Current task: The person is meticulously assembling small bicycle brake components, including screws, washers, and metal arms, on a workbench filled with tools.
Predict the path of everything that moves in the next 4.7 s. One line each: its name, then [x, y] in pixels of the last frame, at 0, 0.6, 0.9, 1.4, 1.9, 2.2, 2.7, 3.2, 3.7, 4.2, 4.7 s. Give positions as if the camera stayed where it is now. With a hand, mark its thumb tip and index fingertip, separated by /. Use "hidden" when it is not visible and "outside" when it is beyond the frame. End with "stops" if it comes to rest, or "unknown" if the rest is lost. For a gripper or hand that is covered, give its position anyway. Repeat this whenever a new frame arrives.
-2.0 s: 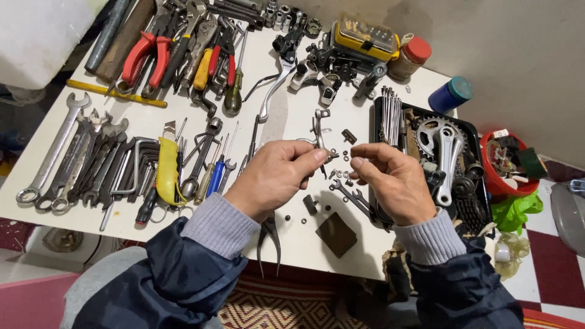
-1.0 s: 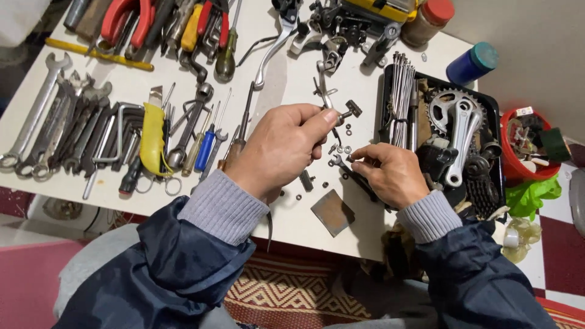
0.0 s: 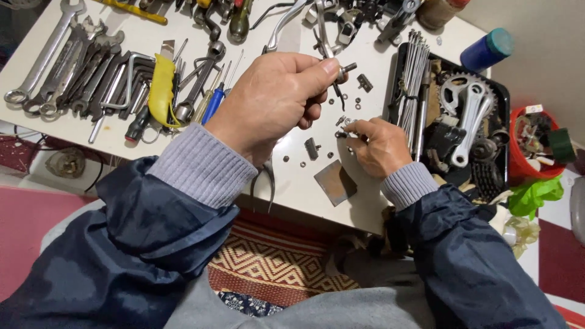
silver brake arm with pivot bolt and spring: [326, 48] [333, 53] [337, 51] [325, 54] [344, 65] [352, 73] [352, 78] [352, 83] [355, 86] [353, 80] [360, 105]
small metal washer: hidden hidden hidden [377, 124] [388, 139] [393, 140] [390, 142] [387, 140] [384, 141] [392, 136] [381, 136]
left hand: [330, 66]/[336, 93] [335, 77]/[336, 101] [339, 73]/[339, 98] [328, 75]/[333, 98] [345, 88]/[347, 110] [354, 94]/[353, 116] [353, 99]/[352, 121] [353, 102]/[350, 122] [355, 107]/[352, 126] [354, 101]/[352, 119] [361, 120]/[356, 138]
right hand: [352, 141]/[349, 133] [349, 142]/[341, 135] [344, 142]/[341, 141] [381, 128]/[381, 123] [390, 144]/[392, 143] [398, 145]/[403, 143] [395, 150]/[394, 134] [390, 149]/[389, 136] [388, 148]/[388, 138] [397, 145]/[395, 136] [387, 144]/[388, 129]

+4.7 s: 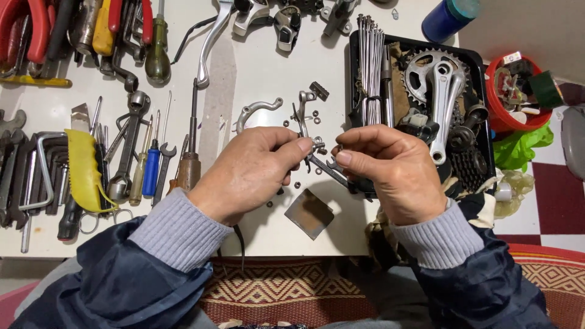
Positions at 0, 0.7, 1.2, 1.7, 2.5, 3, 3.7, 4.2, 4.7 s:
silver brake arm with pivot bolt and spring: [303, 123] [308, 131] [308, 130] [306, 131] [291, 117] [251, 95] [220, 87] stops
curved silver brake arm: [254, 107] [254, 107] [254, 107] [254, 107] [254, 107] [254, 107] [242, 143] [263, 104] [234, 130]
small metal washer: [336, 151] [324, 153] [320, 152] hidden hidden hidden hidden hidden hidden
left hand: [305, 145]/[309, 159] [307, 153]/[310, 166] [307, 152]/[308, 162] [307, 150]/[308, 167] [299, 136]/[293, 159] [270, 116]/[262, 145] [242, 109]/[235, 139] [235, 108]/[223, 135] [240, 109]/[228, 138]
right hand: [345, 159]/[343, 140] [333, 165]/[330, 146] [327, 167]/[322, 142] [320, 163]/[319, 151] [336, 149]/[337, 138] [300, 150]/[302, 143] [264, 144]/[269, 137] [314, 135]/[311, 121] [307, 152]/[302, 138]

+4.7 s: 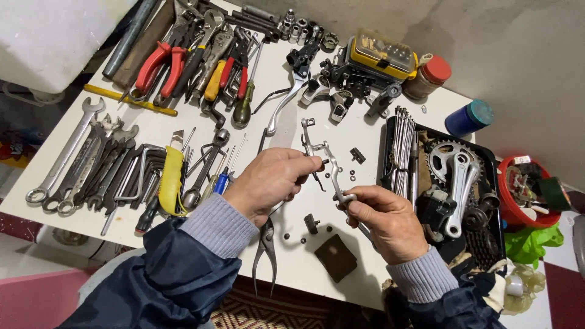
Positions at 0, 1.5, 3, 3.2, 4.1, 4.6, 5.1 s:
silver brake arm with pivot bolt and spring: [307, 144] [324, 153] [307, 146] [307, 144] [312, 147] [317, 153] [319, 154]
curved silver brake arm: [334, 172] [332, 183] [327, 175] [328, 175] [332, 174] [350, 176] [352, 179]
small metal washer: [349, 222] [349, 222] [349, 222] [349, 222] [349, 222] [353, 213] [359, 203]
left hand: [317, 162]/[305, 179] [328, 167]/[317, 189] [318, 165]/[313, 183] [318, 164]/[315, 182] [323, 166]/[313, 187] [332, 170]/[313, 191] [332, 173]/[317, 194]
right hand: [349, 204]/[347, 192] [351, 209]/[348, 203] [360, 221]/[356, 214] [360, 220]/[357, 215] [354, 225]/[350, 218] [352, 228]/[352, 226] [356, 224]/[354, 221]

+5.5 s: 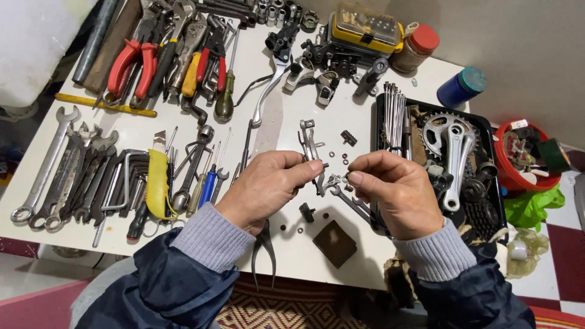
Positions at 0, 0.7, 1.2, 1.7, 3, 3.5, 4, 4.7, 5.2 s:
silver brake arm with pivot bolt and spring: [305, 146] [317, 156] [318, 156] [317, 156] [312, 154] [301, 145] [297, 141] [269, 130] [283, 130]
curved silver brake arm: [318, 175] [325, 171] [325, 171] [325, 169] [319, 168] [310, 158] [304, 153] [290, 153] [304, 158]
small metal washer: [347, 176] [335, 180] [333, 178] [332, 176] hidden hidden hidden hidden hidden
left hand: [319, 164]/[307, 185] [328, 177]/[319, 193] [326, 178]/[319, 194] [327, 176]/[319, 193] [327, 173]/[314, 191] [318, 164]/[306, 183] [315, 161]/[302, 181] [285, 143]/[283, 165] [301, 149]/[297, 172]
right hand: [349, 176]/[351, 168] [340, 176]/[340, 167] [337, 181]/[335, 171] [334, 183]/[333, 170] [350, 168]/[349, 155] [334, 198]/[331, 191] [311, 221]/[309, 204] [313, 220]/[311, 218] [309, 229]/[312, 227]

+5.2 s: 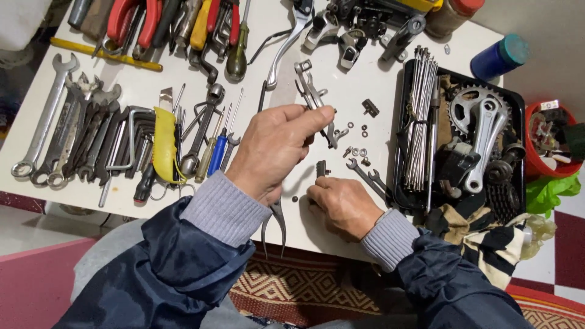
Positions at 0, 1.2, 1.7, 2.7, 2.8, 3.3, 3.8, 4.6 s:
silver brake arm with pivot bolt and spring: [306, 90] [345, 132] stops
curved silver brake arm: [327, 125] [351, 144] stops
small hex nut: [311, 201] [381, 155] [365, 156] [361, 155] stops
left hand: [325, 114]/[319, 141] [354, 157]/[333, 177] [354, 156]/[338, 176] [350, 157]/[338, 174] stops
right hand: [318, 201]/[321, 199] [384, 161]/[381, 141] [366, 165]/[371, 146] [355, 160]/[359, 150] [354, 160]/[359, 152] [361, 153]/[353, 166] [369, 161]/[367, 142] [365, 152]/[354, 168]

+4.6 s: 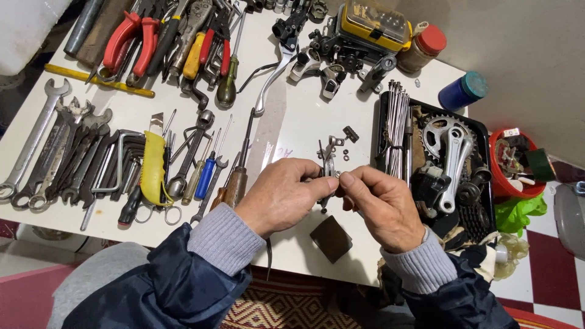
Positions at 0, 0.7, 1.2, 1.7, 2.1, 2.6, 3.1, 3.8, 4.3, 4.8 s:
silver brake arm with pivot bolt and spring: [326, 162] [327, 162] [327, 161] [328, 161] [329, 161] [329, 161] [329, 161] [329, 162] [328, 162] [322, 144]
small hex nut: [340, 182] [340, 182] [339, 181] [339, 182] [341, 182] [342, 181] [341, 181] [341, 182] [338, 182] [340, 162]
left hand: [329, 182]/[324, 193] [329, 182]/[323, 191] [327, 182]/[324, 190] [329, 181]/[326, 188] [330, 181]/[326, 188] [328, 181]/[327, 188] [328, 181]/[325, 188] [327, 182]/[325, 190] [326, 184]/[323, 191] [327, 159]/[325, 183]
right hand: [346, 176]/[337, 191] [343, 186]/[339, 178] [342, 183]/[336, 184] [346, 181]/[339, 185] [346, 184]/[339, 180] [346, 182]/[341, 178] [350, 181]/[339, 179] [346, 184]/[340, 179] [343, 179]/[335, 189] [328, 192]/[327, 183]

